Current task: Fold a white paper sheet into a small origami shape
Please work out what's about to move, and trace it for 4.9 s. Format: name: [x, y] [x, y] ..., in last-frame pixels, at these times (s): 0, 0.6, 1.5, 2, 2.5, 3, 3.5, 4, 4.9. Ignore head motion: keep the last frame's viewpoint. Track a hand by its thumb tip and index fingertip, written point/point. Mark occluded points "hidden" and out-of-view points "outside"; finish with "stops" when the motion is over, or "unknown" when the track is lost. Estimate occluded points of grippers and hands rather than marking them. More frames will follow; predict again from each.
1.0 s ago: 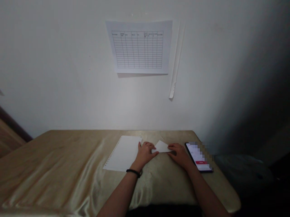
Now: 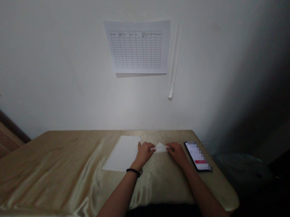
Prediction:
small folded white paper: [160, 148] [161, 148] [162, 154] stops
left hand: [155, 150]/[156, 149] [154, 151]/[159, 149] [161, 158]/[163, 154] [161, 155]/[163, 150] [162, 156]/[162, 151] [161, 155]/[162, 149] [157, 155]/[158, 152] [158, 155]/[158, 153] [160, 157]/[162, 152]
right hand: [168, 149]/[166, 145] [167, 148]/[165, 148] [169, 148]/[167, 146] [166, 152]/[164, 150] [166, 153]/[165, 151] [165, 155]/[163, 148] [163, 158]/[162, 149] [160, 158]/[161, 148] [168, 154]/[165, 153]

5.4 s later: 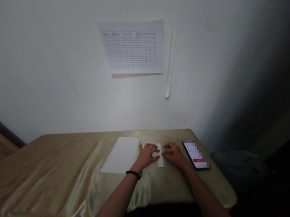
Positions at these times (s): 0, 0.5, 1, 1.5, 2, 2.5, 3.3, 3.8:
right hand: [165, 155]/[163, 155] [165, 155]/[163, 155] [165, 156]/[163, 155] [165, 152]/[163, 151] [166, 153]/[163, 153] [165, 153]/[163, 152] [164, 150]/[161, 148] [164, 147]/[162, 144]

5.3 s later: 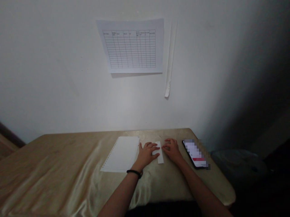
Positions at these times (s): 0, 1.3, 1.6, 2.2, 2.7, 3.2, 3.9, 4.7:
right hand: [164, 148]/[162, 148] [164, 152]/[162, 152] [164, 152]/[161, 152] [164, 152]/[162, 152] [164, 152]/[162, 151] [164, 155]/[163, 154] [165, 153]/[164, 154] [164, 156]/[163, 155]

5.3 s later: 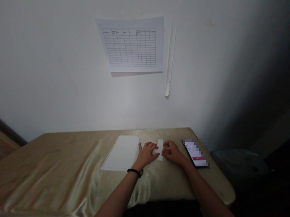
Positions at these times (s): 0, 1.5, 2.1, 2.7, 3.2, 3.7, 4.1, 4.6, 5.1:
right hand: [164, 155]/[162, 155] [164, 159]/[163, 158] [166, 153]/[164, 153] [164, 150]/[164, 151] [165, 150]/[165, 150] [164, 149]/[164, 149] [165, 145]/[162, 142] [164, 145]/[163, 145] [166, 144]/[163, 140]

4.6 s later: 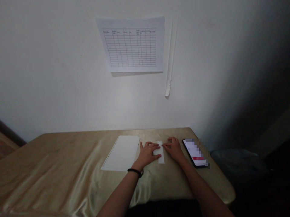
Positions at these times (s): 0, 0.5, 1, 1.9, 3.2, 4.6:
right hand: [164, 145]/[164, 145] [166, 144]/[163, 140] [163, 153]/[164, 154] [164, 149]/[162, 149] [164, 159]/[164, 159] [164, 152]/[161, 145]

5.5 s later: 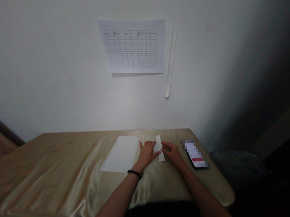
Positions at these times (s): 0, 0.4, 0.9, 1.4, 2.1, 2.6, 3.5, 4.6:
small folded white paper: [159, 148] [163, 142] [162, 145] [161, 146] [161, 147] [162, 147] [161, 146] [160, 145]
left hand: [159, 152]/[157, 143] [160, 149]/[159, 143] [161, 148]/[162, 144] [162, 149]/[160, 140] [162, 150]/[160, 141] [161, 150]/[161, 142] [155, 147]/[158, 142] [154, 145]/[155, 145]
right hand: [162, 149]/[161, 142] [168, 144]/[166, 140] [163, 145]/[161, 144] [163, 146]/[161, 142] [163, 147]/[162, 142] [163, 147]/[162, 142] [168, 145]/[165, 142] [167, 145]/[164, 144]

